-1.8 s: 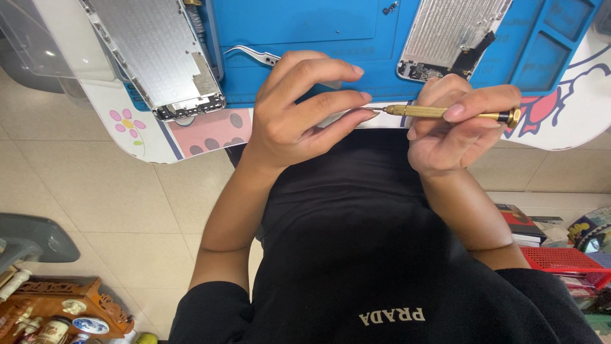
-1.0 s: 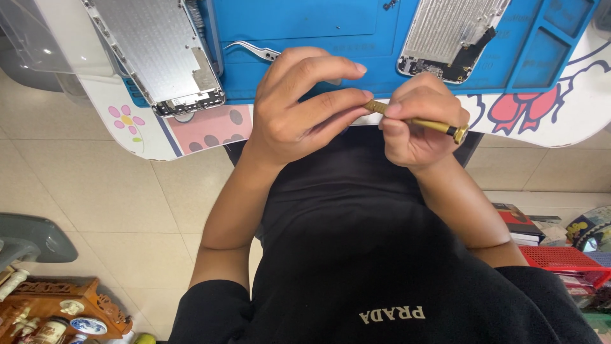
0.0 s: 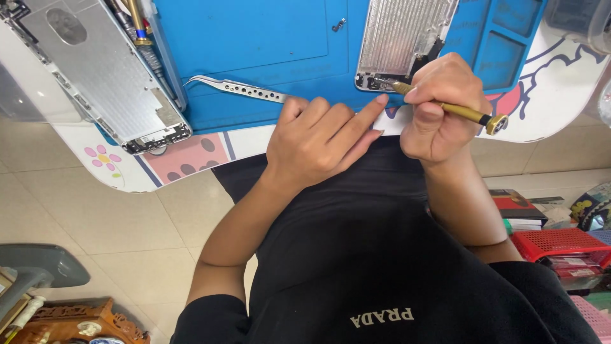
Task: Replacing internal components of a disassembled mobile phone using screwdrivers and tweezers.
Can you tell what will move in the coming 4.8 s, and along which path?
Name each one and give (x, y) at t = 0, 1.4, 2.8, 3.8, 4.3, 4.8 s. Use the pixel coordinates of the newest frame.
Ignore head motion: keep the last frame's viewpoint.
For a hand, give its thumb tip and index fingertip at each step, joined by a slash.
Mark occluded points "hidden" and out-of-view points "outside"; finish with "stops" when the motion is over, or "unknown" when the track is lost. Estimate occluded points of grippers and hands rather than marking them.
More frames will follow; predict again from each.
gold precision screwdriver: (441, 104) (437, 96) (429, 95) (407, 95) (399, 109) (402, 106)
left hand: (378, 128)/(384, 100) (349, 110)/(367, 85) (350, 111)/(367, 87) (358, 116)/(367, 93) stops
right hand: (422, 105)/(418, 90) (414, 101)/(410, 85) (402, 97)/(405, 81) (391, 92)/(414, 83) (370, 106)/(396, 95) (377, 111)/(420, 107)

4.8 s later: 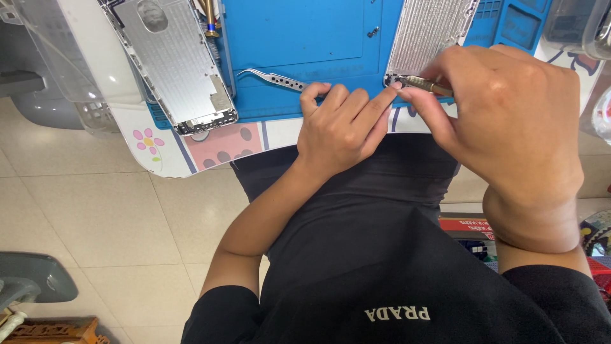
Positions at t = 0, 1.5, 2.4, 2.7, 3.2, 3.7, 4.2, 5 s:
gold precision screwdriver: (432, 87) (433, 73) (434, 84) (437, 83) (452, 88) (444, 67) (413, 86) (390, 80)
left hand: (385, 107)/(395, 81) (385, 106)/(397, 77) (384, 105)/(394, 78) (384, 104)/(393, 79) (384, 103)/(394, 78) (383, 105)/(393, 75) (387, 114)/(392, 97) (387, 117)/(390, 106)
right hand: (408, 93)/(448, 87) (407, 68)/(429, 32) (417, 82)/(423, 76) (415, 74)/(429, 77) (424, 94)/(439, 86) (444, 86)/(443, 76) (417, 91)/(419, 82) (392, 91)/(398, 83)

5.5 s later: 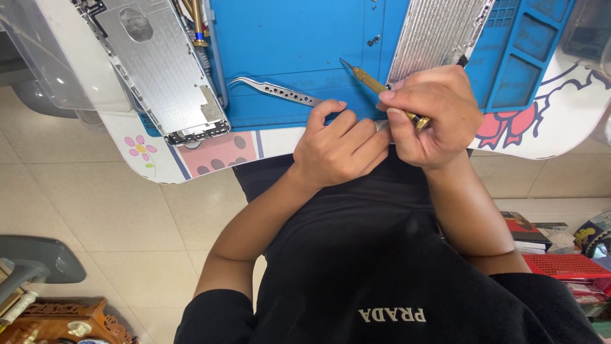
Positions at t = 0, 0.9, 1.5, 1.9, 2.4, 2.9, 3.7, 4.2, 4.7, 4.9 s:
gold precision screwdriver: (384, 93) (384, 97) (418, 105) (417, 109) (419, 111) (419, 109) (451, 113) (452, 106) stops
left hand: (387, 134)/(383, 128) (342, 107)/(334, 65) (350, 98)/(345, 78) (351, 101)/(347, 91) (354, 104)/(343, 96) (354, 105)/(343, 97) (347, 97)/(344, 83) (345, 90)/(345, 81) stops
right hand: (385, 103)/(389, 98) (382, 106)/(383, 98) (444, 117)/(440, 93) (443, 115)/(437, 96) (448, 120)/(439, 98) (446, 116)/(437, 96) (485, 134)/(478, 103) (464, 132)/(449, 107) (466, 122)/(448, 105) (468, 123)/(447, 103)

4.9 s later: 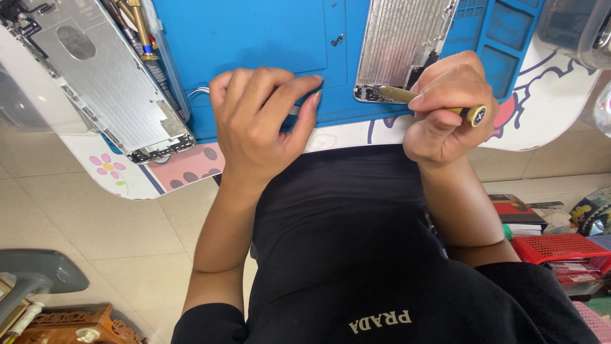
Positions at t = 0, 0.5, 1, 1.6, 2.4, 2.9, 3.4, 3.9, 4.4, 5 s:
gold precision screwdriver: (425, 102) (418, 103) (414, 104) (398, 106) (397, 101) (370, 111) (360, 108) (372, 111) (379, 103) (385, 117)
right hand: (440, 123)/(421, 100) (427, 126)/(414, 103) (423, 124)/(410, 103) (375, 110)/(396, 81) (384, 108)/(410, 102) (354, 122)/(358, 93) (357, 118)/(350, 98) (358, 107)/(354, 81) (358, 102)/(370, 75) (350, 125)/(358, 111)

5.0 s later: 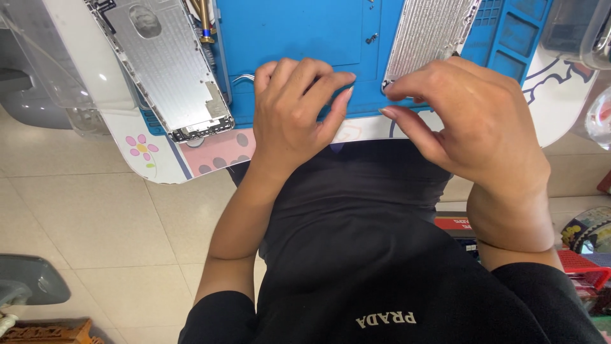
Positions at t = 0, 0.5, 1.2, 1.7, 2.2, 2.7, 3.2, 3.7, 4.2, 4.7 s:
gold precision screwdriver: (420, 97) (433, 97) (508, 66) (514, 58) (513, 57) (510, 55) (512, 57) (499, 60) (525, 74) (441, 64)
left hand: (349, 91)/(347, 79) (349, 90)/(347, 79) (346, 88)/(347, 79) (372, 112)/(367, 96) (403, 111)/(413, 80) (409, 110)/(415, 85) (403, 102)/(410, 89) (401, 100)/(410, 89) (401, 105)/(402, 94) (401, 107)/(398, 101)
right hand: (385, 107)/(398, 90) (417, 111)/(427, 94) (498, 69)/(542, 60) (505, 67)/(552, 54) (504, 63)/(549, 51) (503, 62)/(543, 50) (502, 63)/(540, 54) (505, 84)/(526, 61) (548, 116)/(527, 79) (442, 71)/(449, 57)

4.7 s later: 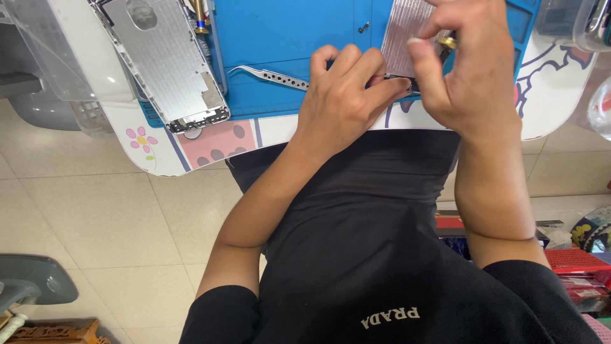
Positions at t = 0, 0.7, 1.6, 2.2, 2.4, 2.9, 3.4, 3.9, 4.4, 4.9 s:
gold precision screwdriver: (443, 46) (430, 56) (486, 24) (440, 39) (430, 45) (417, 46) (407, 43) (433, 32) (494, 91) (460, 91)
left hand: (404, 92)/(401, 86) (402, 95)/(390, 94) (405, 92)/(406, 81) (406, 91)/(402, 82) (405, 92)/(406, 79) (403, 91)/(404, 80) (404, 91)/(392, 88) (406, 91)/(403, 78) (410, 95)/(398, 74) (410, 92)/(402, 49)
right hand: (444, 53)/(452, 39) (386, 71)/(418, 56) (471, 85)/(462, 74) (457, 83)/(422, 60) (439, 68)/(417, 75) (414, 68)/(414, 84) (404, 71)/(406, 84) (433, 67)/(415, 72) (565, 123)/(491, 99) (502, 116)/(471, 94)

